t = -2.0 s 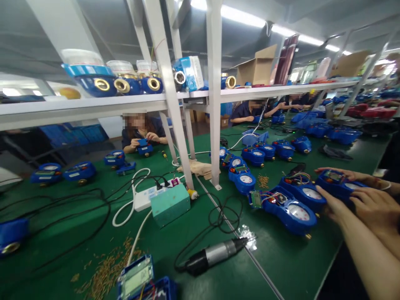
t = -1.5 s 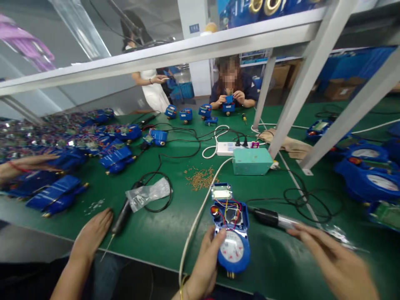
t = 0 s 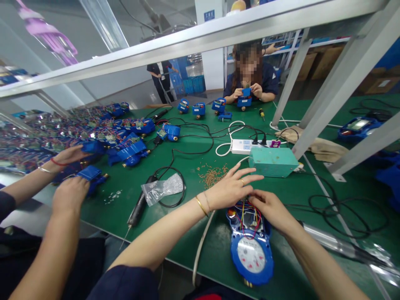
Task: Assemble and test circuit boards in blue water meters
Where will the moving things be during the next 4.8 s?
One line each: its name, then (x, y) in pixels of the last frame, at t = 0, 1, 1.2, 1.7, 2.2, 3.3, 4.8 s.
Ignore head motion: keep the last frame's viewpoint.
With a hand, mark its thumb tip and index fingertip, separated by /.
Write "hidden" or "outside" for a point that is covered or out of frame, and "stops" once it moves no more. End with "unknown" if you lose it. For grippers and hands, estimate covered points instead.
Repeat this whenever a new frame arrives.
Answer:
green LCD circuit board in blue holder: (242, 200) (241, 199) (241, 199) (237, 195) (238, 193) (243, 194) (243, 194)
left hand: (247, 193)/(249, 197) (246, 195)/(246, 196) (248, 193)/(246, 197) (242, 188)/(241, 188) (236, 203)/(230, 181) (240, 200)/(234, 181) (240, 201)/(235, 182)
right hand: (247, 199)/(241, 199) (247, 199)/(243, 201) (247, 198)/(245, 201) (245, 197)/(243, 200) (244, 200)/(245, 198) (244, 202)/(243, 194) (245, 207)/(242, 196)

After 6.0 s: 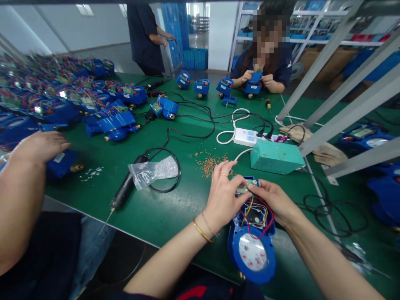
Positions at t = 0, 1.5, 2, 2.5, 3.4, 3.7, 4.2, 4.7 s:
green LCD circuit board in blue holder: (248, 187) hidden hidden (284, 190) (263, 194) stops
left hand: (249, 193)/(246, 186) (346, 235)/(349, 244) (361, 246)/(356, 252) (278, 186)/(275, 195) (247, 202)/(246, 207) (250, 206)/(249, 213) (251, 208)/(246, 209) (248, 204)/(248, 207)
right hand: (246, 186)/(248, 187) outside outside unknown

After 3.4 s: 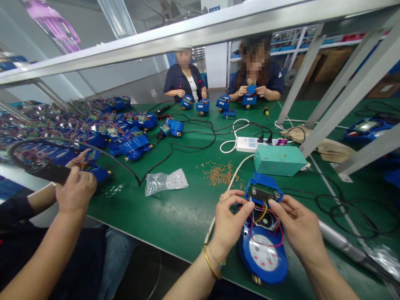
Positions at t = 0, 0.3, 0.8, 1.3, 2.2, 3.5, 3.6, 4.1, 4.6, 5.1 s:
left hand: (250, 201)/(249, 206) (254, 205)/(253, 211) (254, 206)/(250, 207) (251, 203)/(252, 206) (251, 203)/(250, 206) (255, 211)/(256, 185) (255, 210)/(256, 184) (255, 210)/(253, 184) (252, 208)/(252, 184) (250, 206)/(250, 183)
right hand: (267, 201)/(265, 199) (266, 203)/(265, 200) (268, 203)/(266, 199) (269, 202)/(268, 198) (271, 201)/(266, 198) (261, 209)/(252, 208) (261, 208)/(251, 208) (272, 221)/(270, 217) (268, 211)/(267, 214) (266, 211)/(265, 213)

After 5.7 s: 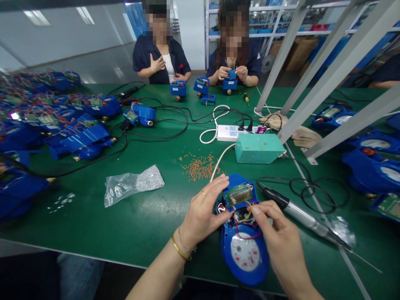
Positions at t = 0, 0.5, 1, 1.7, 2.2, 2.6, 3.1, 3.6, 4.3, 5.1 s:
left hand: (233, 208)/(232, 184) (231, 208)/(230, 186) (230, 208)/(231, 187) (229, 208)/(229, 187) (230, 208)/(230, 186) (232, 210)/(227, 186) (234, 210)/(225, 183) (236, 213)/(226, 186) (249, 209)/(232, 190) (250, 210)/(236, 190)
right hand: (252, 209)/(250, 217) (250, 211)/(249, 216) (251, 213)/(250, 220) (247, 209)/(245, 214) (246, 211)/(245, 208) (247, 210)/(245, 213) (251, 208)/(249, 216) (246, 209)/(246, 218) (245, 210)/(244, 217) (259, 212)/(258, 220)

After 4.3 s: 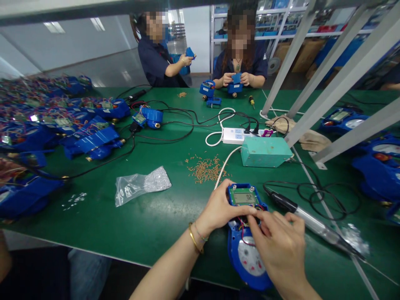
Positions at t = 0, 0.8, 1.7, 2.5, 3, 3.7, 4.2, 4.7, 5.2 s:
blue water meter body with white dial: (248, 249) (248, 249) (248, 249) (248, 249) (248, 249) (257, 254) (261, 252) (264, 245) (265, 248)
green LCD circuit board in blue holder: (244, 197) (245, 201) (246, 204) (244, 202) (250, 206) (250, 218) (254, 231) (259, 224) (262, 228)
left hand: (258, 213)/(240, 193) (258, 214)/(243, 193) (263, 221)/(247, 193) (261, 219)/(245, 192) (267, 226)/(252, 194) (266, 246)/(256, 204) (266, 260)/(260, 219) (267, 248)/(255, 192) (269, 249)/(266, 209)
right hand: (253, 213)/(252, 220) (268, 216)/(267, 224) (268, 202)/(283, 213) (259, 210)/(267, 216) (260, 208)/(260, 210) (256, 215)/(254, 220) (257, 222)/(252, 222) (257, 226)/(253, 220) (257, 234)/(252, 222)

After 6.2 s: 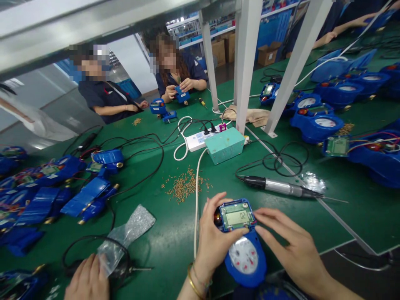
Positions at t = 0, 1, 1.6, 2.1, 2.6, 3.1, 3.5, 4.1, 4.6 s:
blue water meter body with white dial: (242, 247) (248, 251) (245, 246) (245, 250) (246, 256) stops
green LCD circuit board in blue holder: (237, 217) (242, 220) (238, 215) (240, 222) stops
left hand: (249, 230)/(227, 195) (247, 243)/(236, 205) (242, 237)/(233, 204) (245, 246)/(234, 209) (246, 249)/(234, 209) (246, 249)/(233, 208) (247, 246)/(232, 214) (248, 249)/(228, 209) (249, 250)/(229, 211)
right hand: (262, 225)/(255, 216) (261, 232)/(255, 212) (255, 212)/(247, 199) (213, 179)/(213, 180) (207, 187)/(208, 184) (223, 195)/(232, 197) (223, 206)/(233, 209) (220, 216)/(229, 216) (222, 216)/(232, 215)

